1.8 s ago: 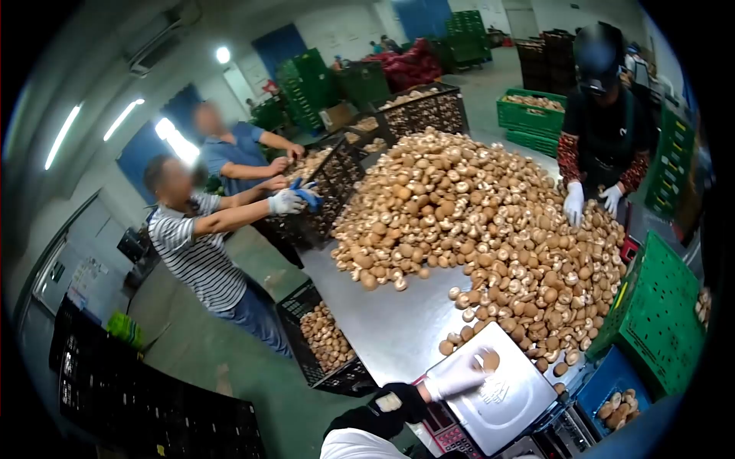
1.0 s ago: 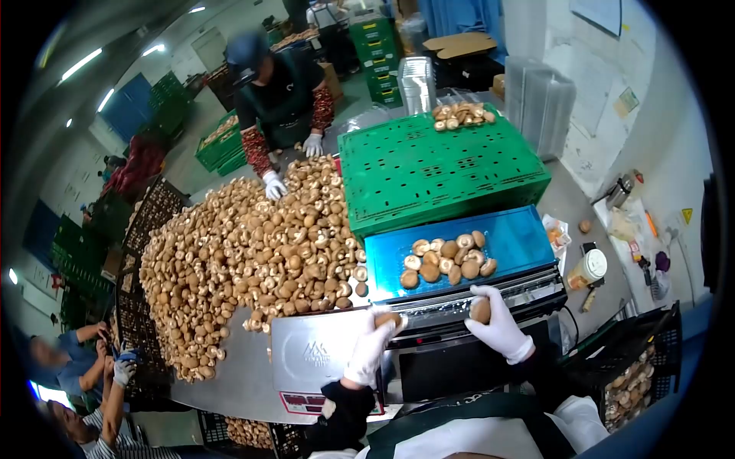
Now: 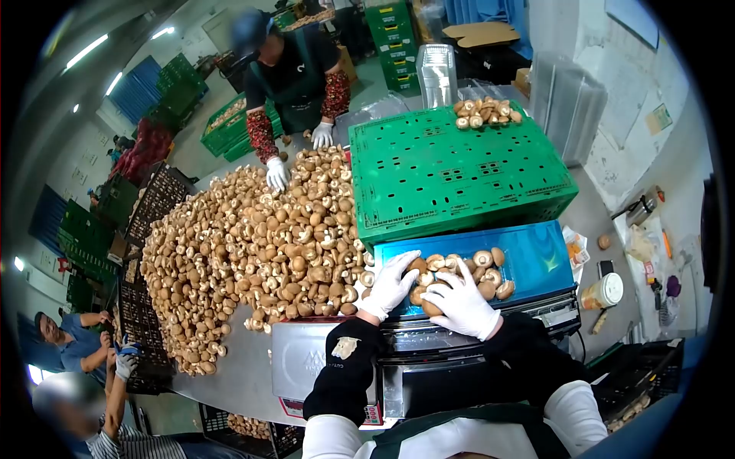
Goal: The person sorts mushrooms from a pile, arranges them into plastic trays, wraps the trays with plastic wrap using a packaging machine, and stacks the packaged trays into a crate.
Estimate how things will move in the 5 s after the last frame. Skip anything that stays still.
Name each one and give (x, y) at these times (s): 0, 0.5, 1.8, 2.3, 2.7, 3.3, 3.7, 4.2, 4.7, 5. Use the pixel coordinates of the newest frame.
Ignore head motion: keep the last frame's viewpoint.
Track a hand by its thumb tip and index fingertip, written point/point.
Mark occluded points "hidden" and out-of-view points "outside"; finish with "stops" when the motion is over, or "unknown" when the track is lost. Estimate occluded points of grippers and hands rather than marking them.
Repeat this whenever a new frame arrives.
sheet of clear plastic wrap: (442, 329) (442, 329) (442, 329) (442, 329) (442, 329) (459, 318) (456, 324) (460, 239) (464, 274) (468, 281)
left hand: (417, 273)/(418, 253) (419, 280)/(411, 261) (438, 274)/(429, 251) (421, 270)/(419, 247) (433, 284)/(416, 259) (402, 337)/(425, 331) (403, 351)/(406, 347) (410, 242)/(407, 212) (418, 249)/(420, 232) (412, 258)/(422, 266)
right hand: (433, 319)/(427, 296) (436, 289)/(428, 267) (471, 272)/(466, 264) (497, 252)/(487, 246) (495, 273)/(499, 247) (541, 311)/(516, 318) (538, 324)/(532, 324) (520, 237)/(513, 227) (501, 247)/(501, 224) (516, 249)/(502, 263)

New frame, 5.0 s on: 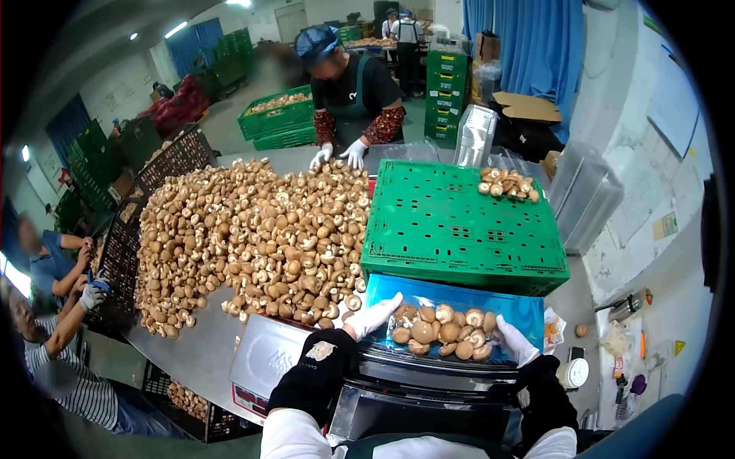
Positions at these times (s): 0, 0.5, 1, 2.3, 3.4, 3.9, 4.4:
clear plastic tray of mushrooms: (444, 332) (432, 410) (417, 433) outside outside hidden hidden
sheet of clear plastic wrap: (444, 332) (433, 404) (418, 430) outside outside hidden hidden
left hand: (402, 294)/(408, 305) (383, 373)/(401, 392) (360, 421)/(367, 429) outside (442, 434)/(447, 439) (390, 432)/(395, 436) (348, 420)/(356, 422)
right hand: (498, 313)/(481, 323) (499, 390)/(476, 397) (470, 441)/(464, 443) outside unknown

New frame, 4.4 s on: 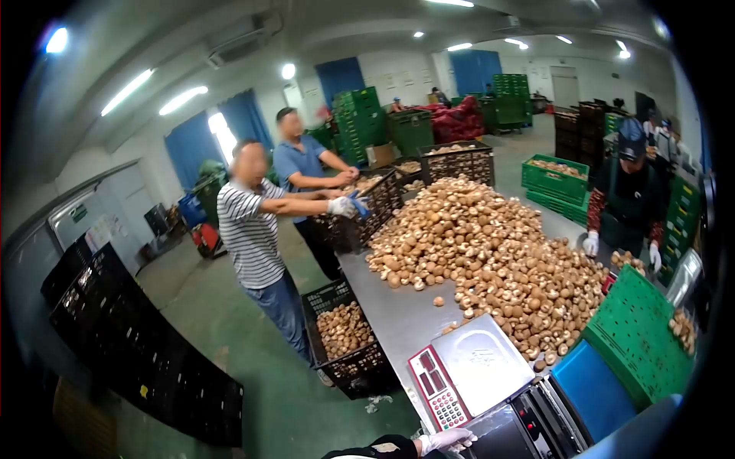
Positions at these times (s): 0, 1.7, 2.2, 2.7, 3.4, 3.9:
clear plastic tray of mushrooms: (682, 330) hidden (664, 344) (647, 355) (629, 366) (582, 417)

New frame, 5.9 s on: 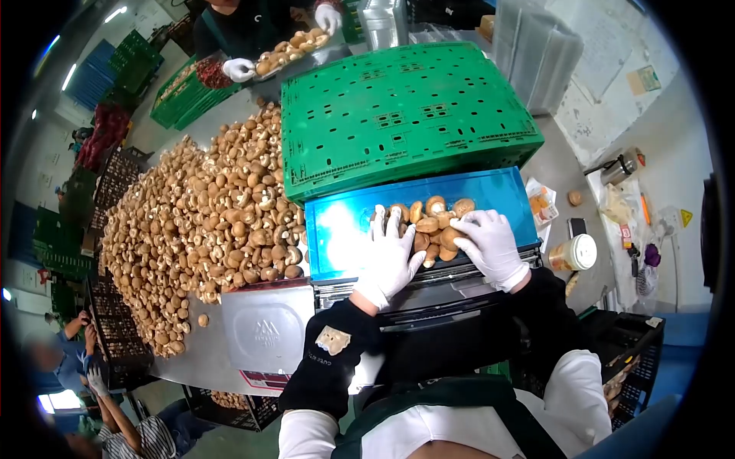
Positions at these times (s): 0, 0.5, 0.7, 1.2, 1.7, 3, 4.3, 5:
brown mushroom: hidden (397, 232) (314, 284) (328, 419) hidden hidden hidden hidden
left hand: (420, 251)/(411, 226) (401, 250)/(395, 220) (324, 299)/(314, 272) (319, 419)/(321, 417) (213, 420)/(215, 417) unknown
right hand: (459, 242)/(457, 225) (474, 248)/(470, 232) (462, 283)/(456, 273) (416, 373)/(420, 368) (407, 363)/(413, 354) unknown

